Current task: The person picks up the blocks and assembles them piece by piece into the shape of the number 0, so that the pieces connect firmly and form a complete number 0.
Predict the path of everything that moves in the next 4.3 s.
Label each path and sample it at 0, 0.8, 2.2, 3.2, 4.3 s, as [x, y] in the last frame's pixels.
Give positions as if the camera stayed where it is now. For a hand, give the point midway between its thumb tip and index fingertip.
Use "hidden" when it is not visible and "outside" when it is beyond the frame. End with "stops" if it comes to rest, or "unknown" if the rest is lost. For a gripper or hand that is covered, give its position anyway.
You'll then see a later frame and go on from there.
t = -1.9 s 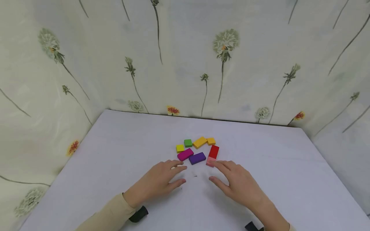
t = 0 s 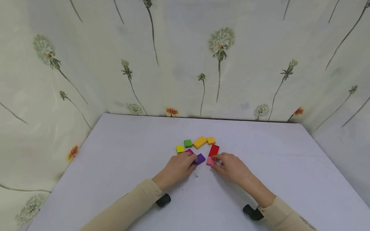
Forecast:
purple rectangular block: [198, 160] [197, 165] [190, 193] [190, 197] [190, 198]
left hand: [202, 164] [203, 166] [193, 188] [194, 191] [195, 193]

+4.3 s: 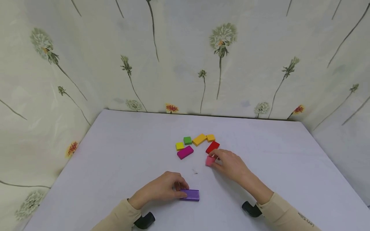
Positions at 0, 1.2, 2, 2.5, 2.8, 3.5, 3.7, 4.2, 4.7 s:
pink square block: [210, 161] [209, 163] [208, 164] [208, 165] [208, 168] [207, 179] [207, 181] [207, 185] [207, 185]
right hand: [217, 160] [216, 161] [215, 161] [215, 163] [216, 166] [215, 174] [215, 176] [215, 179] [215, 181]

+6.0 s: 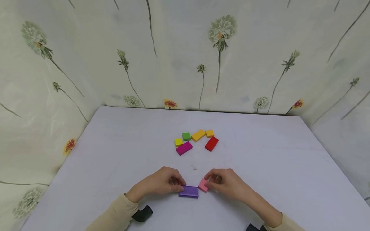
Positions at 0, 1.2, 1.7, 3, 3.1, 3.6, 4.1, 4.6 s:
left hand: [191, 185] [191, 185] [191, 185] [191, 184] [191, 181] [185, 163] [183, 147] [184, 142]
right hand: [211, 180] [206, 188] [203, 198] stops

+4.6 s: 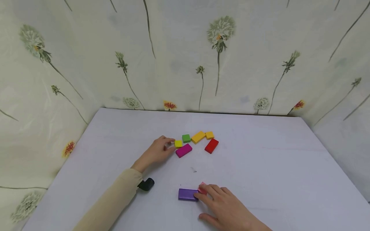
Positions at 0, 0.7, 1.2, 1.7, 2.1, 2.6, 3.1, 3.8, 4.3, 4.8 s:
yellow square block: [179, 144] [178, 143] [177, 144] [176, 145] [176, 145] [173, 146] [173, 151] [172, 165] [172, 170] [172, 175]
left hand: [183, 143] [185, 142] [184, 143] [184, 144] [183, 144] [180, 145] [181, 150] [181, 163] [181, 168] [180, 172]

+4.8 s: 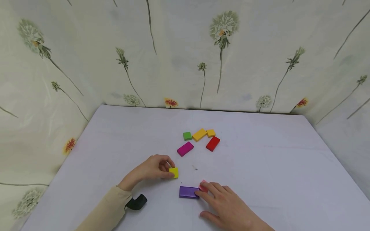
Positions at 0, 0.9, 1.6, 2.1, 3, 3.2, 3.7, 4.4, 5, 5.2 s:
yellow square block: [173, 173] [173, 177] [173, 179] [174, 181] [174, 183] [174, 183] [174, 180] stops
left hand: [181, 170] [180, 174] [181, 177] [181, 178] [181, 180] [182, 178] [187, 189] [194, 199] stops

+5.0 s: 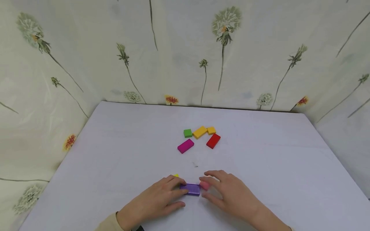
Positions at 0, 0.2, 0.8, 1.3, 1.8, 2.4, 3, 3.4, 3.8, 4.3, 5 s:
red rectangular block: [213, 141] [213, 141] [213, 141] [213, 141] [213, 141] [214, 141] [212, 141] [213, 141] [214, 139] [212, 145] [210, 154]
right hand: [208, 185] [217, 166] [228, 144] [225, 140] [222, 140] [222, 139] [221, 137] [221, 136] [222, 134] [220, 139] [218, 148]

